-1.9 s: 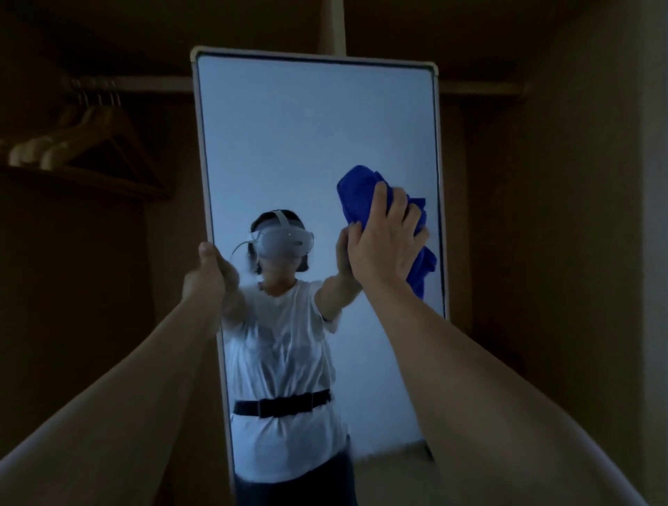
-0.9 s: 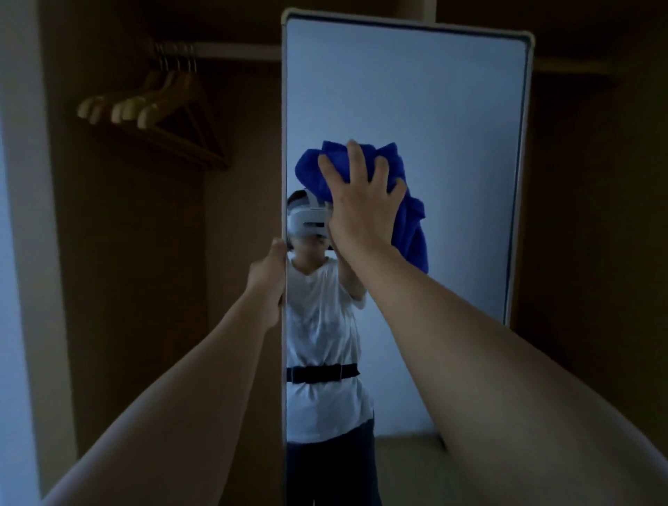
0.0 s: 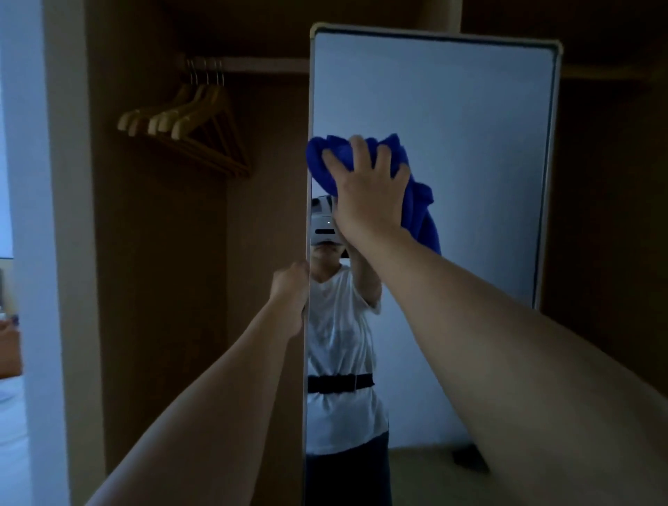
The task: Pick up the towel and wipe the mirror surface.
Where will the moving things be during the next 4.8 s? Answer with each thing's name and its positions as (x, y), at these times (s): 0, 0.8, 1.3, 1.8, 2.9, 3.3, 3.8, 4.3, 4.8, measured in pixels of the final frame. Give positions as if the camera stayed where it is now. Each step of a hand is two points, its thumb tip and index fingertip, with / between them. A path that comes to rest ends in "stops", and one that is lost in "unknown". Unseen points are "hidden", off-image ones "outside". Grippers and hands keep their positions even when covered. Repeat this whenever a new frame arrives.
blue towel: (374, 188) (373, 331) (383, 337) (406, 315) (507, 271) (512, 308) (506, 377) (451, 350) (410, 421)
left hand: (298, 269)/(317, 274) (301, 266)/(318, 277) (299, 262)/(318, 272) (295, 264)/(314, 275) (294, 257)/(297, 273) (288, 254)/(294, 273) (289, 280)/(301, 306) (292, 328)/(304, 346) (296, 334)/(315, 360)
right hand: (344, 197)/(329, 145) (345, 363)/(321, 320) (358, 367)/(332, 327) (382, 347)/(364, 306) (475, 280)/(484, 239) (482, 316)/(499, 274) (474, 388)/(490, 341) (423, 362)/(428, 319) (384, 445)/(371, 395)

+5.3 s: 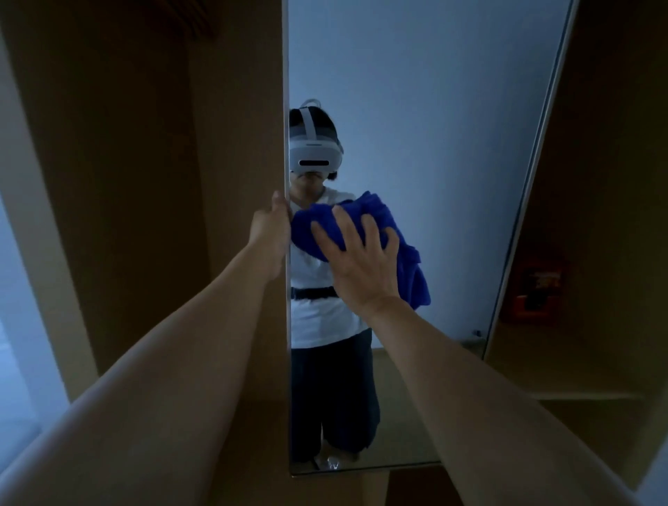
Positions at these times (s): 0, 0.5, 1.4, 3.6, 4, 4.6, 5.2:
blue towel: (362, 245) (355, 219) (355, 307) (473, 285) (444, 260) (371, 307) (342, 385)
right hand: (338, 269)/(324, 224) (318, 235)/(306, 192) (333, 336)/(306, 301) (448, 297)/(457, 255) (417, 273)/(419, 234) (353, 335)/(330, 294) (322, 424)/(296, 390)

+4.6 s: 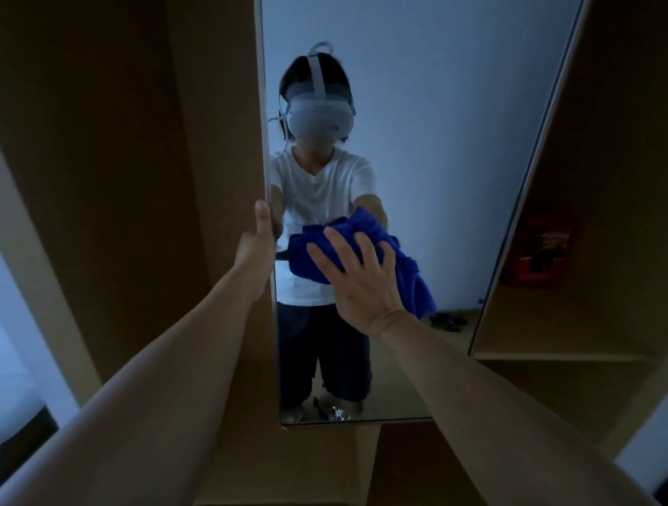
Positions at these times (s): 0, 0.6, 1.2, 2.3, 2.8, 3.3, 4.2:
blue towel: (362, 261) (332, 343) (327, 364) hidden (354, 442) hidden hidden
left hand: (259, 199)/(279, 230) (258, 208)/(281, 242) (269, 252)/(287, 273) (269, 255)/(278, 272) unknown
right hand: (343, 290)/(318, 245) (310, 380)/(283, 346) (303, 388)/(281, 362) unknown

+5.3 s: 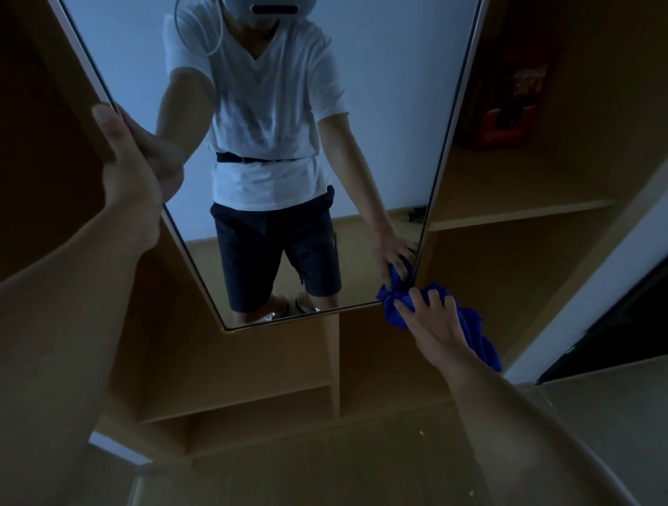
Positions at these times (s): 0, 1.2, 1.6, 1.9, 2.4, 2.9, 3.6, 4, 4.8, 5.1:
blue towel: hidden hidden (337, 307) (312, 308) (242, 218) (203, 144) (186, 55) (203, 49) outside outside

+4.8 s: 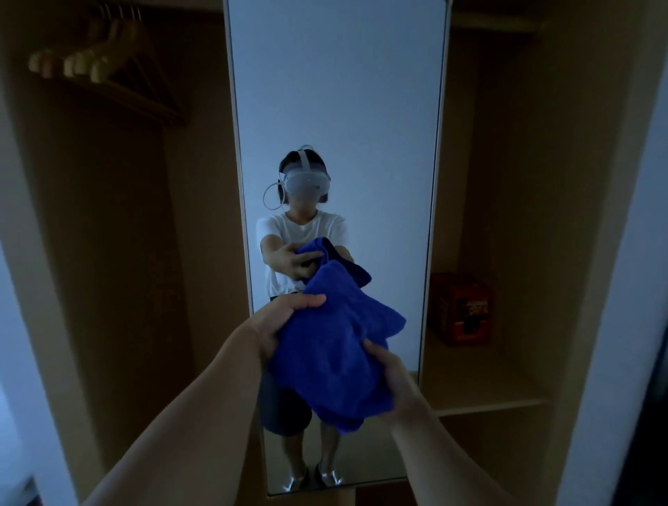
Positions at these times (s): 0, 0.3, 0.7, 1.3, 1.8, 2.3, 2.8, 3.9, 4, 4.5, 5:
blue towel: (336, 346) (339, 342) (328, 326) (327, 242) (350, 106) (404, 143) (423, 170) (441, 49) (428, 38) (309, 8) outside
left hand: (330, 307)/(332, 310) (319, 323)/(324, 282) (351, 308)/(336, 291) (333, 239)/(334, 198) (230, 134)/(249, 136) (225, 144)/(247, 159) (221, 160)/(245, 174) (201, 83)/(220, 109) (203, 86)/(224, 115) (201, 81)/(224, 99) (198, 76)/(231, 105)
right hand: (350, 340)/(338, 337) (354, 333)/(356, 325) (372, 270)/(329, 291) (298, 202)/(303, 212) (340, 84)/(372, 52) (414, 110)/(439, 127) (430, 141)/(433, 143) (425, 7)/outside outside outside outside

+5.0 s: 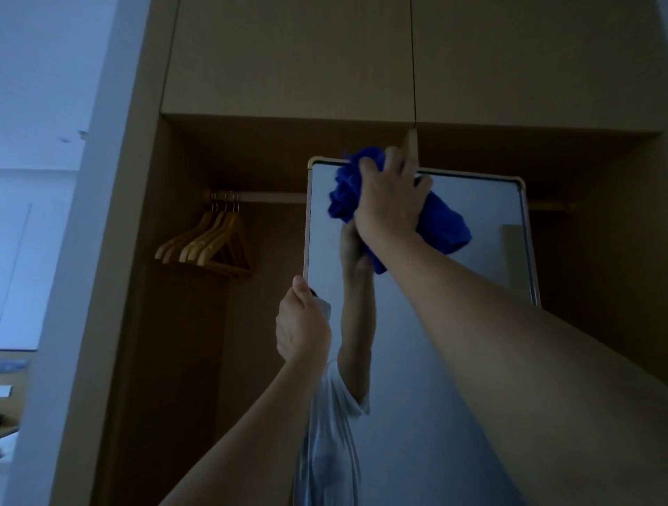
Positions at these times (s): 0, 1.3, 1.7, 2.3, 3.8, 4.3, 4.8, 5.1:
blue towel: (399, 209) (373, 176) (373, 194) (454, 208) (401, 168) (358, 169) (432, 179) (471, 182)
right hand: (367, 194)/(368, 167) (338, 159)/(328, 134) (338, 208)/(335, 158) (418, 207)/(419, 174) (360, 153)/(360, 162) (299, 162)/(304, 154) (392, 154)/(399, 136) (426, 154)/(447, 138)

